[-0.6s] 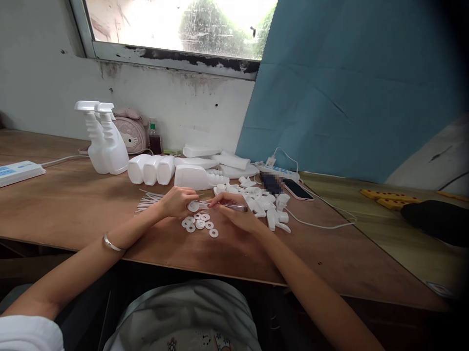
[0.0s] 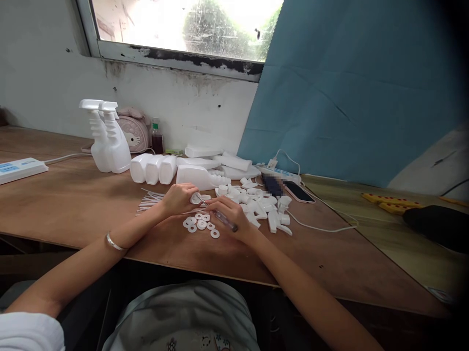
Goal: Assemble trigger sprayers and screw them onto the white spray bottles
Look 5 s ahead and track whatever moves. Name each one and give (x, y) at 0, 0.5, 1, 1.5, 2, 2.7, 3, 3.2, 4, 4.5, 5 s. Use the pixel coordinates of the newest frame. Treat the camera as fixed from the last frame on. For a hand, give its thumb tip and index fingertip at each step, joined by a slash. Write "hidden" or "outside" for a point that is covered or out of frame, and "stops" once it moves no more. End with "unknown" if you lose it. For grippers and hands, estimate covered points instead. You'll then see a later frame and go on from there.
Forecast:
small clear-handled screwdriver: (222, 218) (222, 217) (230, 204) (230, 204) (229, 203) (228, 205) (234, 212) (230, 208) (222, 200) hidden hidden
white trigger sprayer head: (196, 198) (197, 201) (196, 204) (197, 208) (198, 209) (198, 204) (197, 196) (199, 195) (209, 191) (217, 195) (216, 193)
left hand: (203, 202)/(196, 199) (204, 204)/(194, 202) (205, 209)/(196, 205) (205, 215)/(198, 208) (204, 212)/(201, 209) (200, 203)/(201, 201) (206, 201)/(200, 197) (208, 205)/(201, 200) (207, 197)/(205, 185) (199, 213)/(196, 196) (198, 210)/(198, 198)
right hand: (212, 213)/(206, 214) (211, 213)/(207, 214) (220, 202)/(216, 204) (218, 205)/(214, 208) (216, 205)/(213, 206) (218, 204)/(216, 209) (234, 187)/(237, 204) unknown

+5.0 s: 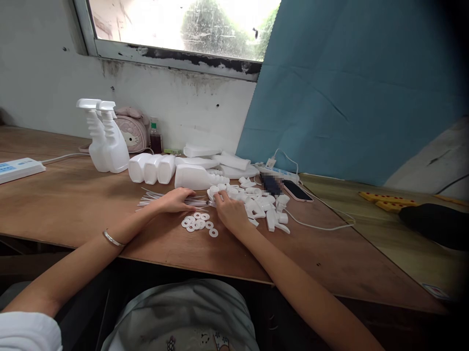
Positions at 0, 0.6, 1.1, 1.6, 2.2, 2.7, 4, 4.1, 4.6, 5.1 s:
small clear-handled screwdriver: hidden (211, 208) (209, 211) (211, 207) (216, 202) (218, 202) stops
white trigger sprayer head: (214, 192) (211, 192) (211, 192) (211, 192) (211, 192) (211, 192) (204, 195) stops
left hand: (197, 209)/(197, 197) (196, 205)/(197, 205) (199, 204)/(199, 205) (199, 206)/(203, 199) (197, 207)/(198, 204) stops
right hand: (221, 202)/(217, 200) (214, 211)/(214, 213) (212, 215)/(209, 209) (214, 210)/(213, 209) (217, 206)/(211, 201) (213, 204)/(212, 205) (213, 209)/(208, 206) (212, 209)/(207, 206) (214, 206)/(210, 207) (213, 205)/(208, 205)

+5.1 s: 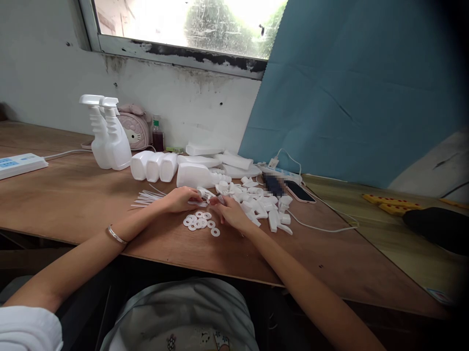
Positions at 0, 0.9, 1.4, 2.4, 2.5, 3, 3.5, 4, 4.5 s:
small clear-handled screwdriver: (223, 202) (222, 202) (226, 199) (233, 195) (225, 200) (215, 205) (215, 206) (218, 206) (224, 218)
white trigger sprayer head: (207, 195) (206, 193) (207, 191) (218, 191) (219, 188) (219, 188) (219, 188) (219, 188) hidden
white plastic spray bottle: (119, 145) (119, 145) (119, 145) (119, 145) (119, 145) (119, 145) (119, 145) (118, 142) (165, 125)
white trigger sprayer head: (111, 104) (111, 104) (111, 104) (111, 104) (111, 104) (111, 104) (111, 104) (115, 103) (215, 82)
left hand: (201, 208)/(202, 205) (201, 208)/(202, 205) (202, 210)/(203, 202) (214, 205)/(215, 202) (211, 203)/(212, 202) (190, 186)/(191, 188) (122, 155)/(110, 149) (127, 151)/(112, 151) (157, 147)/(142, 134)
right hand: (215, 205)/(210, 204) (213, 203)/(210, 207) (220, 200)/(213, 199) (227, 195)/(225, 196) (220, 201)/(219, 200) (215, 206)/(214, 203) (219, 211)/(216, 206) (215, 204)/(214, 205) (222, 190)/(230, 178)

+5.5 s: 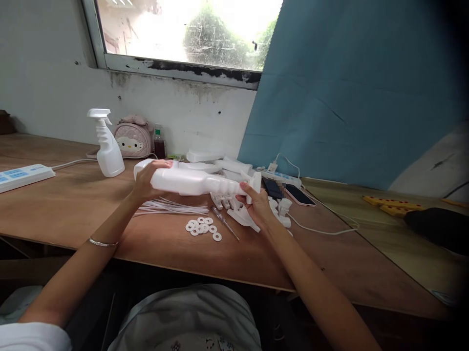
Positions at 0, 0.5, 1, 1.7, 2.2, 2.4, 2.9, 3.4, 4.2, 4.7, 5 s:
white plastic spray bottle: (187, 182) (184, 182) (178, 179) (170, 175) (172, 181) (172, 181) (173, 182) (171, 175) (119, 149) (127, 172) (125, 172)
white trigger sprayer head: (251, 187) (249, 190) (258, 189) (240, 195) (236, 195) (235, 195) (234, 196) (243, 191) (257, 189) (257, 191) (253, 189)
thin white dip tube: hidden hidden hidden hidden hidden hidden hidden (223, 188) (210, 157) (207, 163) (205, 172)
left hand: (172, 185)/(168, 168) (160, 164)/(168, 168) unknown
right hand: (240, 184)/(240, 185) (231, 195)/(236, 186) (241, 190)/(252, 187) (228, 196)/(228, 188) (223, 200)/(225, 190) (221, 202)/(224, 191) (219, 203)/(224, 193) (228, 191)/(234, 185) (247, 183)/(253, 179) (246, 183)/(252, 180) (241, 184)/(248, 179)

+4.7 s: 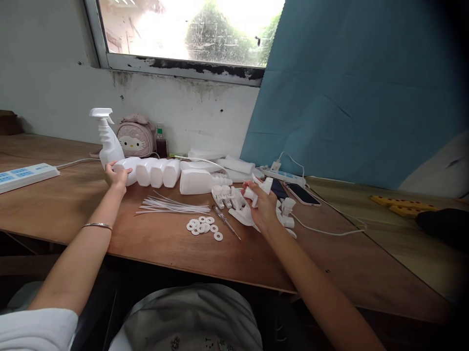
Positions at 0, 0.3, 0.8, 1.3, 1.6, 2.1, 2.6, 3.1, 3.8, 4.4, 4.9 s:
small clear-handled screwdriver: (226, 221) (226, 221) (226, 221) hidden hidden hidden hidden (224, 192) (223, 213) (217, 219) (231, 194)
white trigger sprayer head: (259, 190) (255, 189) (232, 195) (215, 206) (217, 202) (206, 208) (191, 186) (192, 190) (199, 197) stops
thin white dip tube: (208, 162) (206, 171) (187, 204) (178, 207) hidden hidden hidden hidden hidden hidden hidden
left hand: (134, 170)/(119, 164) (132, 163)/(127, 167) (125, 160)/(121, 162) unknown
right hand: (248, 182)/(254, 179) (243, 184)/(250, 178) (223, 197)/(226, 191) (213, 208)/(208, 203) (216, 207)/(212, 196) (205, 216)/(210, 190) (220, 212)/(218, 211) (225, 199)/(227, 183) (215, 214)/(216, 212) (212, 214)/(210, 217) (226, 193)/(233, 192)

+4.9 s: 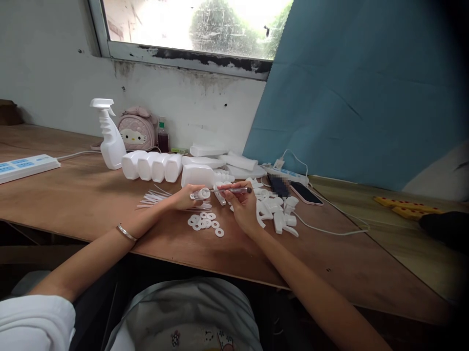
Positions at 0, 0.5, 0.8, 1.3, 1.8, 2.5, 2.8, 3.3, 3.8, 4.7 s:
small clear-handled screwdriver: (234, 190) (234, 190) (230, 192) (235, 192) (227, 197) (233, 193) (227, 199) (233, 197) (233, 194) (236, 194)
white trigger sprayer head: (202, 194) (202, 201) (203, 203) (202, 206) (202, 208) (205, 192) (207, 197) (211, 195) (210, 187) (221, 190)
left hand: (204, 203)/(206, 200) (204, 209)/(206, 206) (204, 211)/(209, 206) (198, 210)/(209, 204) (194, 209)/(209, 205) (210, 203)/(203, 195) (210, 210)/(212, 194) (210, 204)/(213, 190) (207, 190)/(201, 183) (223, 195)/(214, 190)
right hand: (229, 190)/(236, 188) (228, 190)/(236, 187) (225, 191)/(231, 189) (229, 191)/(235, 189) (222, 194)/(229, 193) (219, 196)/(223, 192) (216, 203)/(216, 197) (223, 196)/(220, 192) (227, 193)/(227, 184) (230, 192)/(231, 187)

